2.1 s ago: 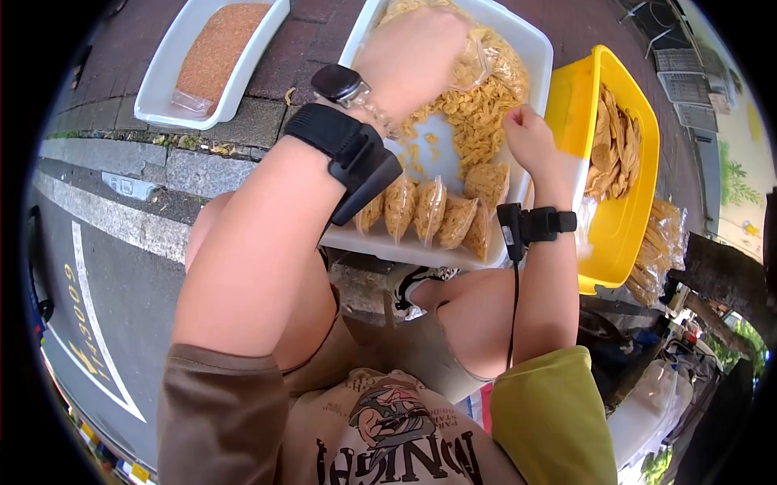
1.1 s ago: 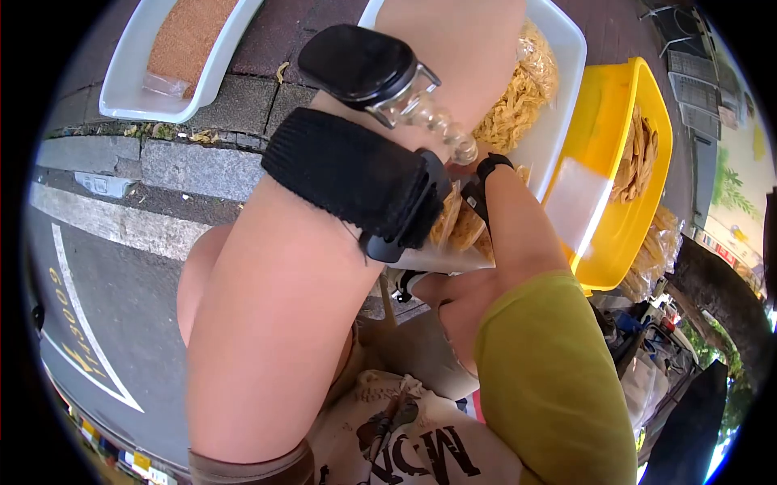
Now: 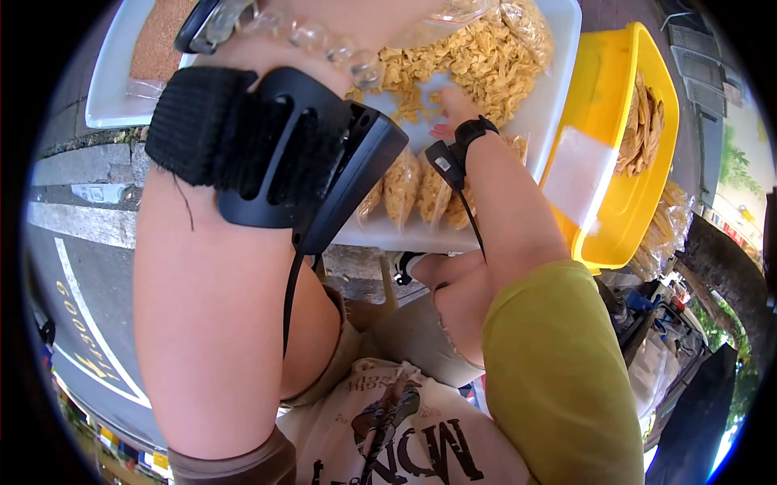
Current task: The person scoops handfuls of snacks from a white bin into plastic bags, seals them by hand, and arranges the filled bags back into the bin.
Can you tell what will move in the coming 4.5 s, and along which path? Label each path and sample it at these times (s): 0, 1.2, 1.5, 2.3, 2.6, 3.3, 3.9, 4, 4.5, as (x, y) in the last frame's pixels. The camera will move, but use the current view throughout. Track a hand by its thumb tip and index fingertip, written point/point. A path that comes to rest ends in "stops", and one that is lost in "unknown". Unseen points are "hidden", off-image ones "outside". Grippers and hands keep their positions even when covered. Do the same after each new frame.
clear zip bag of yellow snacks: (447, 15) (443, 43) (470, 33) outside (490, 47) (566, 91) (519, 78) (521, 70) (501, 15)
handful of yellow snack flakes: hidden hidden hidden (480, 89) (581, 93) (565, 81) hidden hidden hidden
left hand: outside outside outside outside (450, 22)/(471, 7) (541, 85)/(575, 65) (488, 68)/(526, 46) (507, 55)/(514, 43) (467, 10)/(463, 5)
right hand: (431, 85)/(437, 92) (343, 55)/(337, 66) (345, 53)/(366, 51) (479, 58)/(473, 53) (587, 85)/(574, 67) (513, 103)/(514, 80) (491, 80)/(488, 51) (501, 73)/(500, 45) (574, 71)/(558, 66)

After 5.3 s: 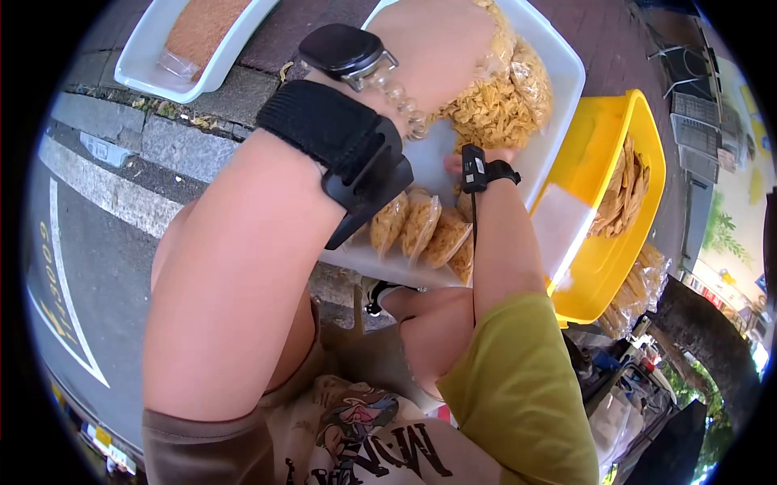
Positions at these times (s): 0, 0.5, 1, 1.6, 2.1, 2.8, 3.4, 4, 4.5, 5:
clear zip bag of yellow snacks: (498, 46) (484, 52) (489, 76) (493, 102) (504, 125) (498, 136) (478, 148) (474, 143) (475, 103) (468, 151)
handful of yellow snack flakes: hidden hidden hidden (551, 115) (566, 131) (540, 115) (503, 120) (501, 118) (522, 97) (506, 122)
left hand: (451, 42)/(453, 44) (437, 41)/(441, 45) (455, 43)/(455, 42) (465, 76)/(477, 64) (472, 111)/(502, 82) (498, 106)/(514, 79) (472, 114)/(499, 87) (475, 131)/(508, 116) (488, 79)/(506, 62) (493, 128)/(521, 100)
right hand: (491, 128)/(497, 138) (499, 141)/(474, 159) (483, 130)/(487, 130) (565, 114)/(555, 103) (583, 142)/(584, 127) (523, 133)/(536, 103) (489, 158)/(500, 146) (476, 148)/(470, 146) (508, 133)/(540, 103) (491, 158)/(483, 146)

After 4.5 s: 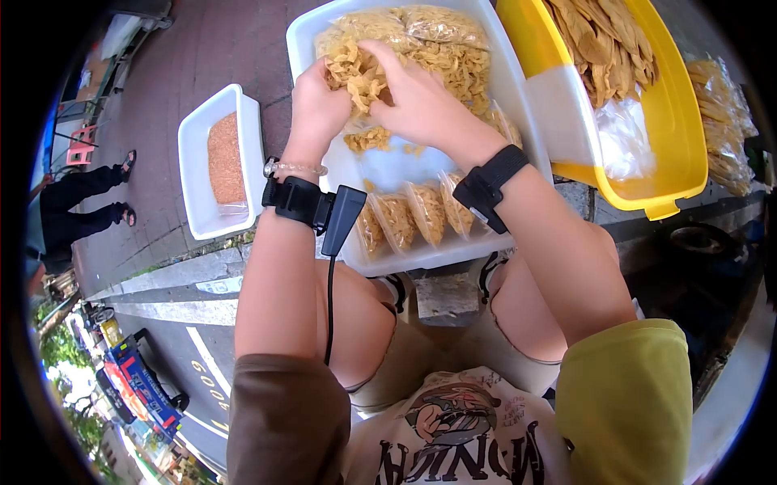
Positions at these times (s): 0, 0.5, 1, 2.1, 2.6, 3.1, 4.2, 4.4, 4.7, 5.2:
clear zip bag of yellow snacks: (362, 99) (377, 132) (382, 114) (386, 100) (392, 95) (369, 93) (340, 80) (359, 77) (366, 93) (369, 110)
handful of yellow snack flakes: (357, 73) (383, 89) (376, 79) hidden hidden hidden hidden hidden hidden hidden
left hand: (346, 83)/(348, 59) (369, 106)/(376, 68) (347, 86)/(356, 62) (352, 70)/(346, 71) (368, 77)/(361, 70) (322, 71)/(317, 74) (363, 51)/(346, 32) (381, 66)/(360, 40) (392, 66)/(354, 34) (394, 62)/(368, 43)
right hand: (379, 98)/(377, 58) (401, 119)/(390, 117) (404, 83)/(389, 75) (377, 115)/(369, 70) (410, 113)/(392, 108) (402, 74)/(401, 35) (364, 26)/outside outside (371, 8)/(366, 3) (341, 31)/(361, 39)

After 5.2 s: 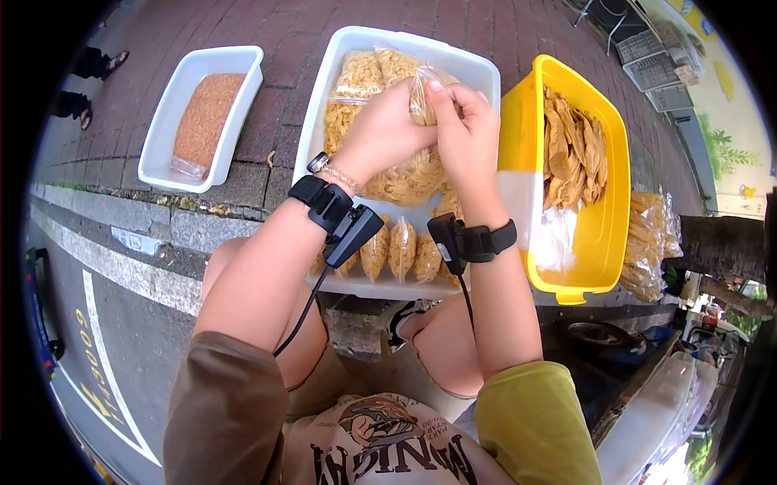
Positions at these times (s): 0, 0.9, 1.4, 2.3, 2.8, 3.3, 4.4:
clear zip bag of yellow snacks: (408, 148) (408, 151) (403, 130) (405, 141) (419, 133) (414, 141) (413, 123)
left hand: (446, 125)/(430, 97) (445, 114)/(436, 95) (442, 118)/(432, 79) (457, 112)/(447, 84) (457, 110)/(449, 74) (458, 107)/(451, 82) (458, 99)/(450, 77)
right hand: (436, 84)/(439, 96) (444, 87)/(446, 88) (457, 92)/(451, 91) (456, 77)/(461, 83) (497, 79)/(492, 69) (458, 80)/(456, 80) (460, 94)/(470, 72)

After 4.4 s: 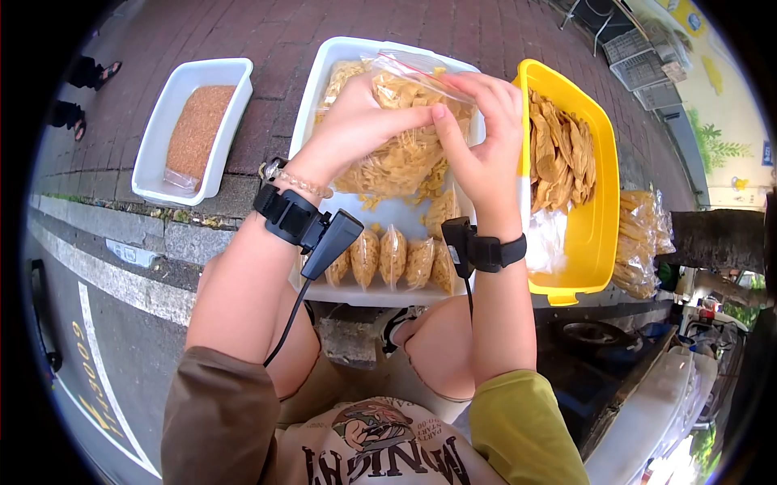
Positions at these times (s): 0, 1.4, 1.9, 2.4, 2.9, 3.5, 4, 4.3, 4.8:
left hand: (439, 109)/(431, 87) (423, 85)/(420, 69) (431, 88)/(427, 73) (435, 95)/(431, 76) (430, 109)/(427, 80) (429, 105)/(426, 79) (432, 92)/(421, 83) (425, 95)/(421, 85) (425, 88)/(421, 82)
right hand: (441, 103)/(450, 81) (478, 85)/(485, 74) (480, 83)/(475, 80) (464, 89)/(465, 83) (442, 114)/(447, 88) (447, 112)/(446, 93) (439, 93)/(441, 88) (435, 95)/(438, 81) (454, 97)/(455, 95)

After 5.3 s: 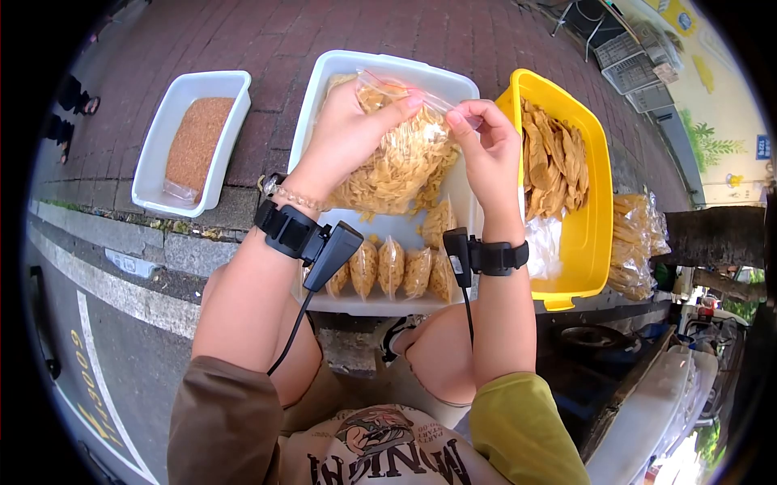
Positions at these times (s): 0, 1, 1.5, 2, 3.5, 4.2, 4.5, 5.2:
clear zip bag of yellow snacks: (395, 145) (393, 152) (389, 158) (388, 146) (395, 174) (396, 181) (396, 183) (386, 169)
left hand: (416, 99)/(417, 95) (422, 112)/(422, 102) (417, 118)/(413, 110) (410, 103)/(407, 97) (406, 133)/(410, 122) (416, 138)/(417, 131) (421, 138)/(418, 130) (423, 126)/(417, 120)
right hand: (448, 115)/(451, 112) (437, 115)/(443, 113) (429, 126)/(436, 122) (448, 126)/(465, 135) (404, 133)/(415, 121) (410, 126)/(418, 123) (411, 126)/(419, 122) (435, 118)/(432, 116)

